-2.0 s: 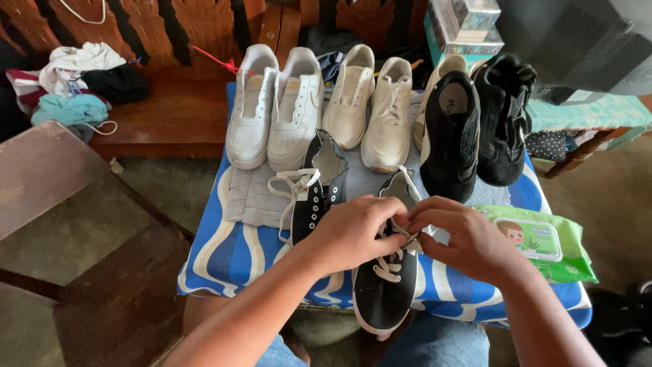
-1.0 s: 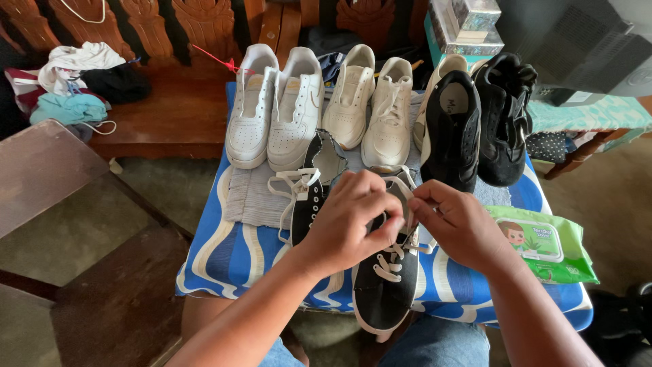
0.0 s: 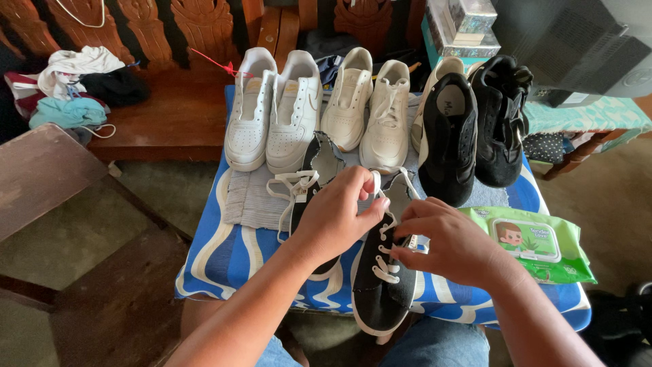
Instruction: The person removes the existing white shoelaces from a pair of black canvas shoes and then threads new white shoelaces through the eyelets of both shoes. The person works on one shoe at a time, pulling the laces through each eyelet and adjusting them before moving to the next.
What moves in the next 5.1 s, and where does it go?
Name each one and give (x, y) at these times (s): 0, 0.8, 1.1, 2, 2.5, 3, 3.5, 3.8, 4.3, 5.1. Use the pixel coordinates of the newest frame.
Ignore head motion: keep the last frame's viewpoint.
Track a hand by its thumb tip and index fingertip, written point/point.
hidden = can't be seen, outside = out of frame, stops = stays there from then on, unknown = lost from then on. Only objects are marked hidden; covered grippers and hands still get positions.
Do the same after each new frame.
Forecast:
black canvas shoe: (386, 257) (391, 255) (399, 227) (391, 243) (392, 245) (399, 245) stops
white shoelace: (386, 222) (394, 226) (398, 215) (391, 233) (395, 226) (408, 216) (401, 233) (409, 225) (402, 237) (414, 227)
left hand: (387, 202)/(369, 189) (388, 227)/(381, 220) (390, 211)/(387, 202) (385, 224)/(398, 197) (382, 220)/(383, 211) (382, 219)/(381, 215) (383, 224)/(383, 216) stops
right hand: (394, 256)/(396, 237) (392, 245)/(399, 237) (400, 227)/(407, 220) (398, 227)/(402, 218) (414, 220)/(408, 205) (421, 200)/(436, 181) (402, 232)/(398, 221) (429, 199)/(425, 188) (403, 234)/(403, 225) (423, 198)/(425, 192)

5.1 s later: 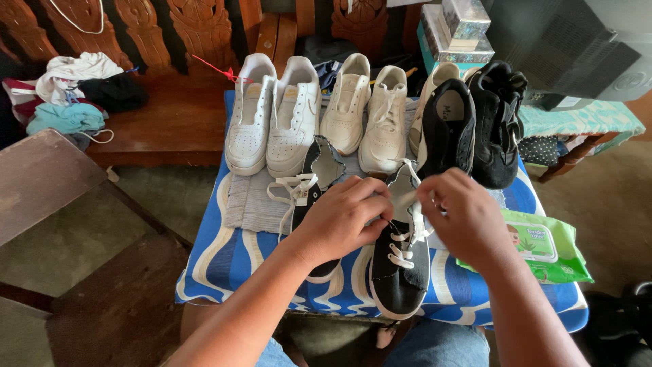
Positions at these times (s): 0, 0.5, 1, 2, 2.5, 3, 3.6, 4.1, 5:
white shoelace: (414, 226) (413, 220) (408, 238) (405, 239) (402, 231) (400, 234) (395, 218) (403, 214) (394, 211)
left hand: (382, 224)/(383, 219) (399, 236)/(384, 221) (399, 250)/(387, 236) (403, 248)/(392, 229) (395, 233)/(383, 221) (396, 233)/(388, 216) (387, 204)/(377, 208) (404, 224)/(401, 216) (384, 196)/(364, 153)
right hand: (422, 198)/(423, 192) (422, 215)/(421, 200) (425, 230)/(419, 221) (407, 235)/(410, 224) (408, 233)/(410, 222) (401, 223)/(401, 211) (400, 235)/(402, 223) (398, 207)/(401, 186) (417, 217)/(414, 203)

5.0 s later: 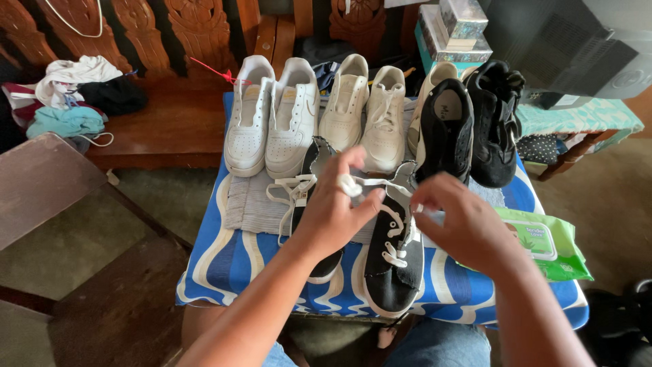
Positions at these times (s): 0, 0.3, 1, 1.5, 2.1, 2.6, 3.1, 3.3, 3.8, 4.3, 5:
white shoelace: (392, 209) (402, 234) (405, 227) (398, 238) (399, 242) (395, 233) (402, 232) (399, 230) (395, 220) (404, 217) (387, 212)
left hand: (382, 193)/(362, 150) (397, 211)/(407, 178) (389, 227)/(394, 207) (396, 237)/(389, 233) (400, 237)/(393, 224) (390, 210)/(381, 207) (400, 223)/(394, 207) (403, 221)/(398, 211) (397, 197)/(385, 197) (405, 227)/(394, 220) (380, 172)/(371, 180)
right hand: (415, 215)/(412, 201) (422, 229)/(404, 213) (417, 219)/(404, 189) (405, 228)/(416, 221) (412, 225)/(409, 225) (409, 232)/(407, 224) (400, 187)/(403, 191) (392, 189)/(395, 190) (396, 191)/(396, 191) (402, 181)/(402, 177) (391, 224)/(399, 213)

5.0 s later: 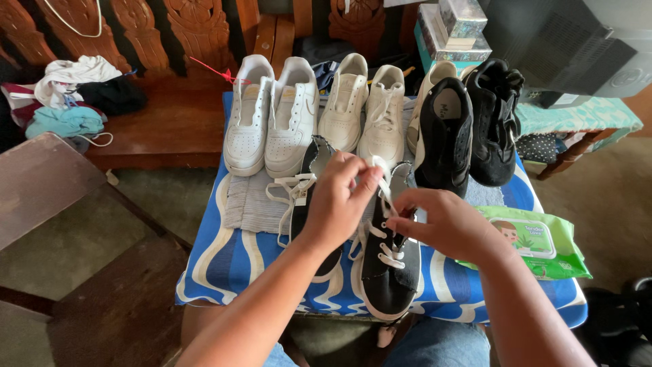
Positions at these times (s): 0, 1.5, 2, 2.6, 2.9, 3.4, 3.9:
white shoelace: (388, 212) (391, 234) (391, 231) (389, 226) (390, 227) (389, 227) (391, 218)
left hand: (381, 172)/(371, 180) (377, 228)/(380, 223) stops
right hand: (392, 224)/(400, 213) (394, 242)/(395, 235) (392, 234)/(393, 225) (392, 216)/(393, 217) (395, 232)/(388, 226) (388, 236)/(384, 209) (409, 195)/(413, 189)

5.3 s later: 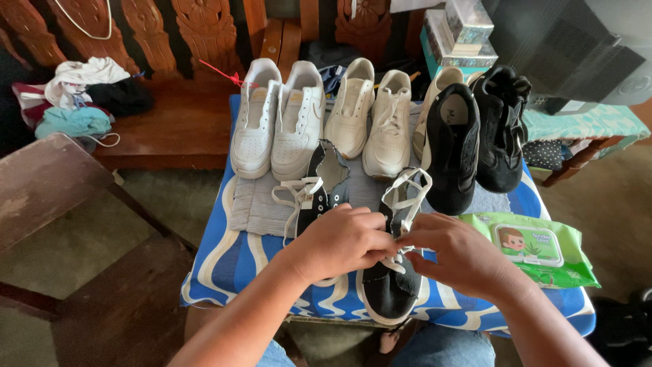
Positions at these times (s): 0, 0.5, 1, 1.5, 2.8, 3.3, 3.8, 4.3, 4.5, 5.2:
white shoelace: (404, 222) (407, 223) (405, 241) (404, 239) (402, 215) (413, 212) (410, 216) (408, 224) (410, 225) (408, 241)
left hand: (378, 260)/(385, 255) (385, 250)/(383, 249) (379, 244)/(384, 235) (391, 245)/(386, 237) (394, 225)/(385, 217) (395, 238)/(383, 234) (385, 212)/(379, 171) (399, 255)/(403, 261) (398, 253)/(402, 256) (412, 267)/(403, 249)
right hand: (410, 258)/(397, 248) (406, 250)/(413, 240) (401, 257)/(401, 243) (398, 259)/(404, 242) (393, 245)/(397, 226) (407, 207)/(403, 204) (416, 238)/(400, 210) (423, 246)/(410, 237) (424, 244)/(418, 237) (426, 243)/(418, 237)

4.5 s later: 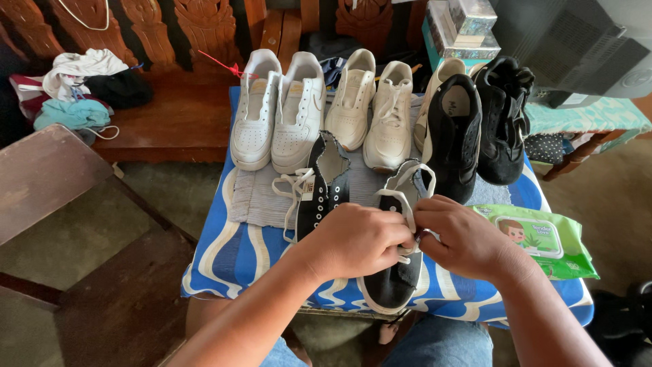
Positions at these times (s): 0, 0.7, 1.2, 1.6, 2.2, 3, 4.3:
white shoelace: (410, 219) (408, 236) (406, 228) (399, 234) (402, 235) (407, 238) (417, 239)
left hand: (398, 248)/(402, 250) (412, 262)/(403, 243) (394, 241)/(385, 235) (391, 240)/(390, 224) (398, 245)/(392, 237) (408, 253)/(402, 225) (433, 233)/(422, 234)
right hand: (424, 238)/(418, 232) (426, 237)/(418, 232) (423, 234)/(417, 236) (406, 249)/(403, 237) (411, 248)/(412, 227) (415, 239)/(430, 232) (422, 243)/(428, 233)

